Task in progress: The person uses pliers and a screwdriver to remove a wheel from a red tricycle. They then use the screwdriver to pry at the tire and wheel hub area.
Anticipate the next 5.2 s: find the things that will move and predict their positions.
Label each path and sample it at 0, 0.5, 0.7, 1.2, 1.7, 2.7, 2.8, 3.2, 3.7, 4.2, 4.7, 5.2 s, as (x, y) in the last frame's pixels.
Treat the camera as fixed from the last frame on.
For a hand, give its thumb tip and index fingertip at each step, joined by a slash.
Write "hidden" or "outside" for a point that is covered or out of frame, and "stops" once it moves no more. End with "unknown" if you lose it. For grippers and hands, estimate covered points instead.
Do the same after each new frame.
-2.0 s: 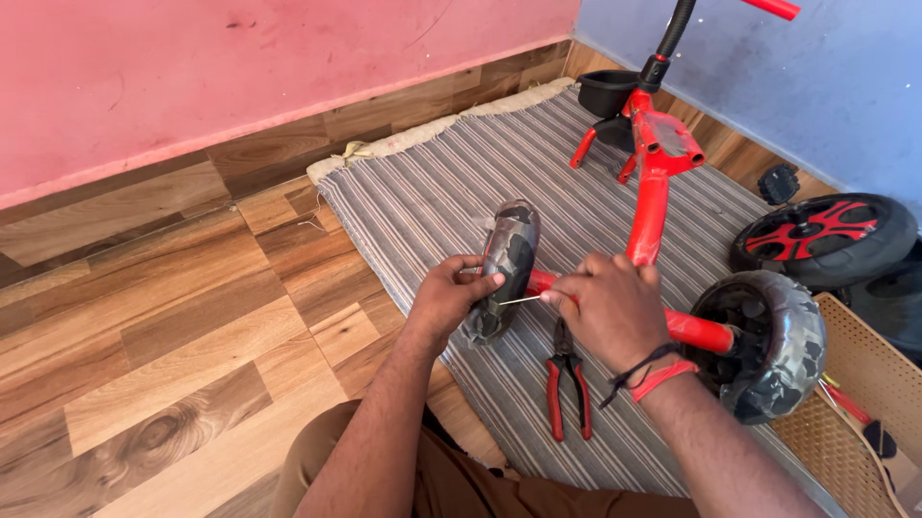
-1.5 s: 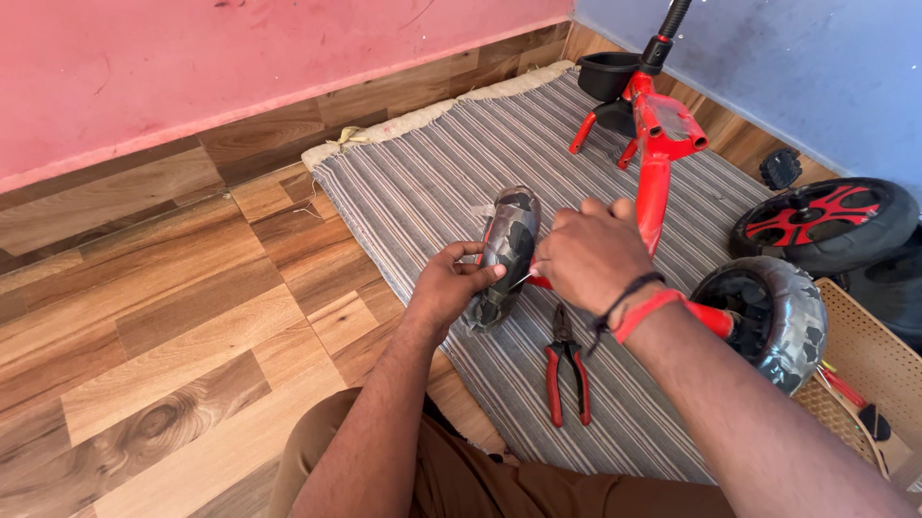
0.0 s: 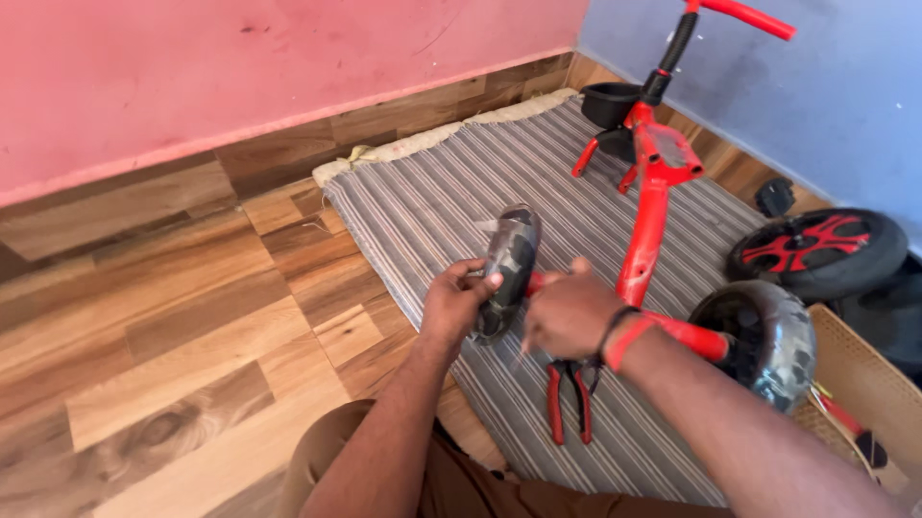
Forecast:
blue-handled screwdriver: (523, 354) (548, 270) (546, 275) (541, 287) (537, 298) (533, 319) (530, 320) (548, 338) (543, 332) (539, 327) (535, 323) (556, 300)
left hand: (499, 277)/(489, 265) (506, 283)/(497, 269) (508, 282)/(499, 269) (506, 277)/(496, 264) (505, 275)/(496, 263) (506, 279)/(496, 262) (512, 283)/(493, 260) (525, 278)/(508, 259) (472, 260)/(466, 268) (492, 257)/(498, 263) (482, 266)/(486, 276) (522, 255)/(488, 243)
right hand: (537, 343)/(546, 342) (531, 292)/(546, 292) (525, 293)/(542, 284) (522, 312)/(538, 311) (518, 325)/(535, 314) (536, 321)/(533, 320) (532, 317)/(530, 316) (535, 338)/(536, 328) (523, 310)/(521, 308) (518, 332)/(515, 350) (530, 329)/(533, 330) (537, 278)/(528, 289)

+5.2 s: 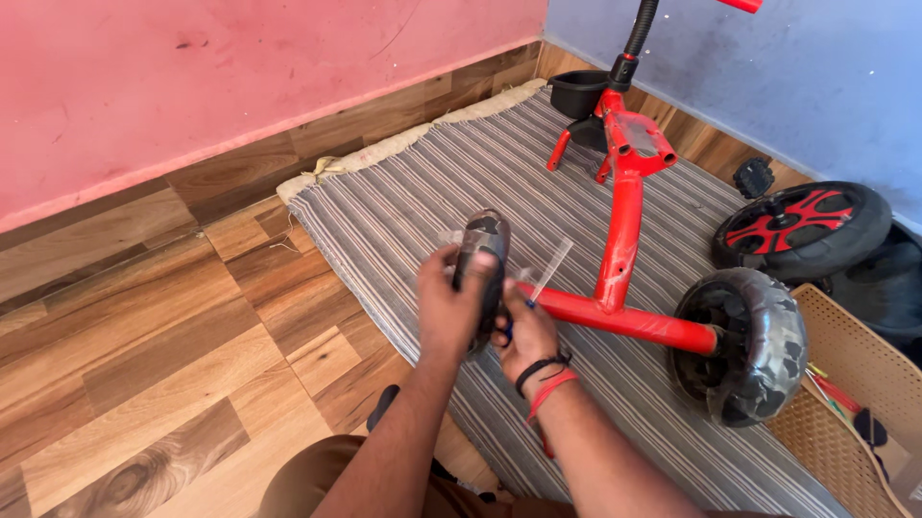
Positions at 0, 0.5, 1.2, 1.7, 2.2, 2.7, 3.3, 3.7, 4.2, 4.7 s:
red tricycle: (625, 219) (633, 216) (624, 217) (633, 215) (640, 213) (636, 214) (641, 215) (609, 203) stops
blue-handled screwdriver: (532, 301) (526, 298) (519, 313) (536, 326) (723, 360) (804, 347) (644, 310) (442, 247) (422, 279) (424, 283)
left hand: (488, 259)/(454, 248) (513, 285)/(458, 245) (504, 282)/(451, 250) (502, 309)/(452, 247) (502, 302)/(456, 265) (505, 299)/(477, 276) (512, 291)/(480, 276) (431, 239)/(447, 238) (418, 283)/(423, 280) (413, 290)/(433, 281)
right hand: (509, 280)/(501, 292) (505, 277)/(500, 286) (492, 295)/(479, 299) (524, 320)/(529, 323) (692, 355)/(708, 341) (752, 348)/(816, 327) (646, 322)/(639, 296) (459, 262)/(455, 239) (491, 235)/(486, 217) (490, 236)/(482, 220)

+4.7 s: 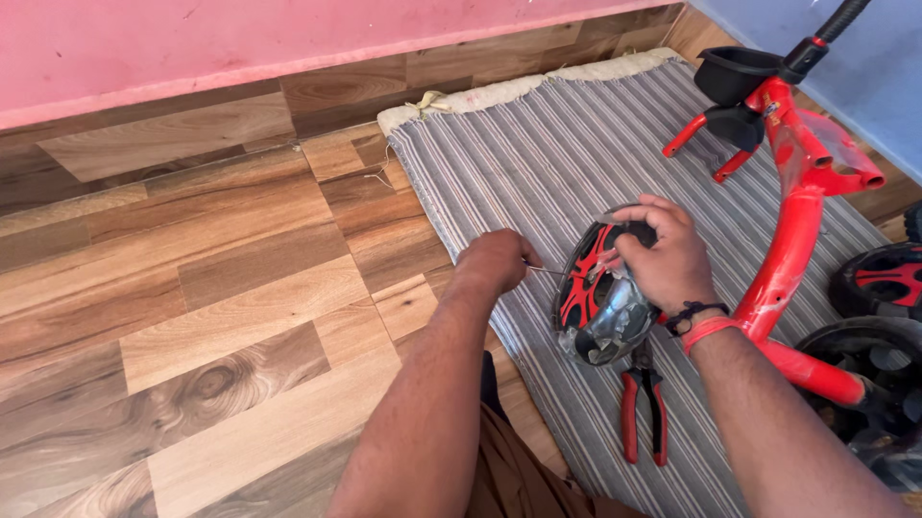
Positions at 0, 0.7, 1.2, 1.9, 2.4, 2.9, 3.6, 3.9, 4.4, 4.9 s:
red tricycle: (797, 237) (799, 244) (809, 248) (821, 254) (823, 260) (828, 259) stops
left hand: (517, 271)/(539, 266) (536, 274)/(548, 255) (526, 276)/(524, 266) (523, 253)/(526, 246) (520, 239)/(511, 233) (512, 235)/(508, 239) (509, 230)/(489, 229) (513, 233)/(506, 220) (504, 243)/(498, 227) (503, 239)/(501, 226)
right hand: (626, 237)/(620, 216) (620, 241)/(620, 218) (602, 256)/(667, 193) (602, 260)/(649, 203) (598, 264)/(654, 206) (599, 262)/(642, 208) (605, 263)/(643, 213) (606, 265)/(648, 211) (605, 265)/(645, 214) (608, 257)/(647, 212)

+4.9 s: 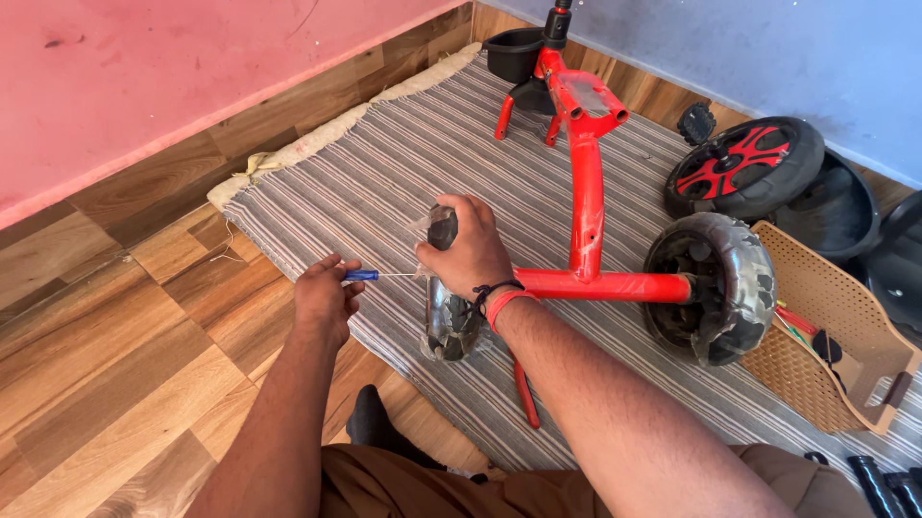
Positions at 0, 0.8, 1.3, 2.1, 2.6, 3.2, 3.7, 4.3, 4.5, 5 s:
red tricycle: (588, 187) (586, 187) (586, 187) (585, 183) (584, 188) (580, 175) (600, 173) (595, 179) (591, 171) (560, 156)
blue-handled screwdriver: (376, 275) (372, 275) (371, 267) (373, 276) (371, 279) (382, 254) (600, 312) (716, 275) (750, 264) (679, 291)
left hand: (339, 269)/(338, 257) (336, 275)/(338, 258) (333, 250)/(334, 251) (341, 270)/(342, 261) (338, 271)/(333, 256) (334, 251)/(321, 227) (602, 334)/(603, 310) (504, 294)/(535, 258) (484, 287)/(519, 252) (512, 277)/(498, 246)
right hand: (422, 251)/(442, 199) (414, 251)/(439, 201) (417, 252)/(436, 204) (420, 249)/(435, 204) (421, 248)/(436, 203) (449, 250)/(456, 208) (609, 301)/(585, 296) (751, 268)/(793, 267) (694, 292)/(737, 291) (644, 287)/(645, 283)

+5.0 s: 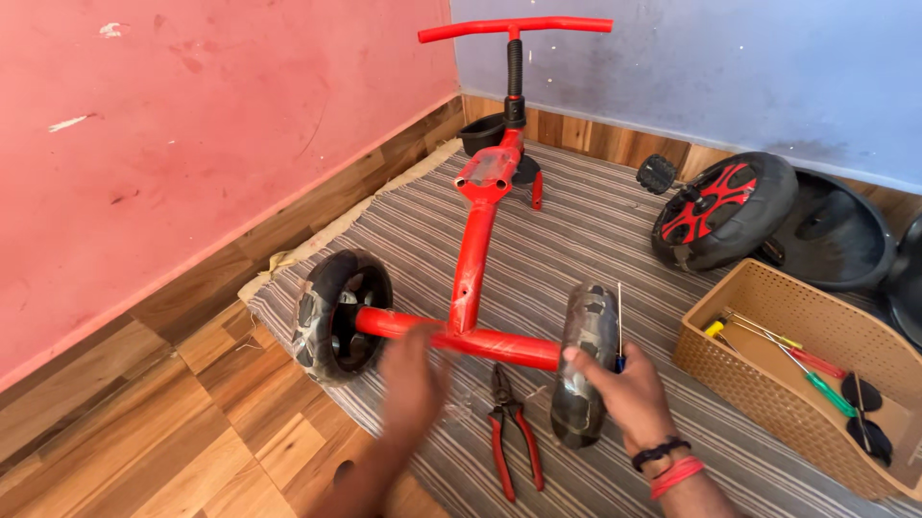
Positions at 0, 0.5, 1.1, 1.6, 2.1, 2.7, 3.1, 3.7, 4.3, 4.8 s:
red tricycle: (477, 242) (468, 234) (399, 214) (390, 232) (389, 238) (388, 240) (385, 244) (369, 251) stops
blue-handled screwdriver: (619, 353) (594, 361) (575, 345) (564, 353) (511, 380) (591, 381) stops
red and black pliers: (507, 417) (507, 417) (507, 417) (507, 417) (507, 417) (503, 419) (501, 408) (473, 421) (466, 417) (475, 416)
left hand: (454, 355)/(437, 328) (579, 410)/(533, 346) (412, 371)/(395, 309) (407, 373)/(385, 327) (417, 378)/(399, 335) (413, 371)/(391, 327) (409, 369)/(391, 324) (405, 370)/(387, 324) stops
right hand: (575, 354)/(586, 348) (589, 363)/(568, 341) (566, 356)/(557, 330) (557, 358)/(544, 348) (517, 404)/(508, 385) (498, 471)/(514, 428) (524, 452)/(510, 438) (503, 464)/(490, 450) (504, 440)/(498, 440) (507, 460)/(493, 444)

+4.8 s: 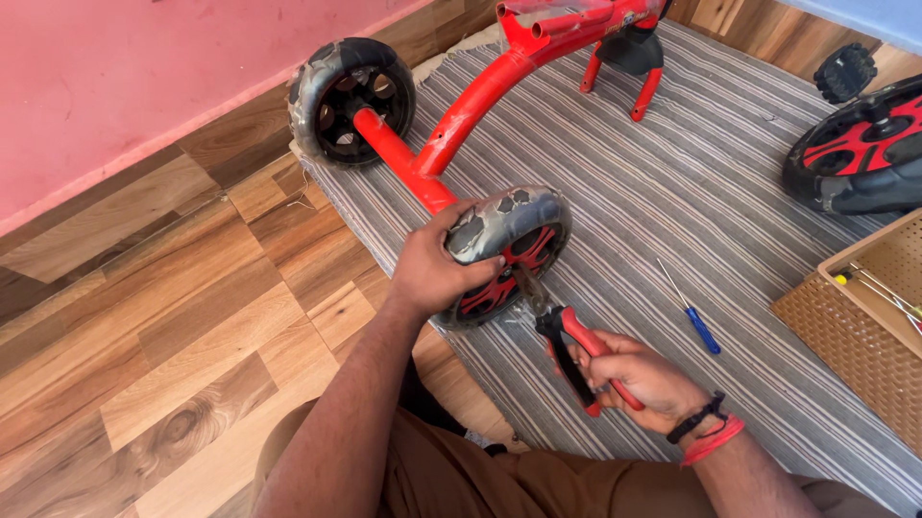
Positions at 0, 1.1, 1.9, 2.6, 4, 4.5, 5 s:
left hand: (496, 266)/(473, 204) (493, 267)/(475, 203) (496, 266)/(474, 201) (493, 269)/(478, 205) (489, 269)/(484, 237) (482, 269)/(475, 235) (483, 266)/(477, 235)
right hand: (591, 380)/(575, 359) (580, 368)/(562, 351) (576, 379)/(564, 361) (588, 375)/(570, 352) (568, 383)/(558, 364) (572, 375)/(562, 353) (578, 366)/(560, 344)

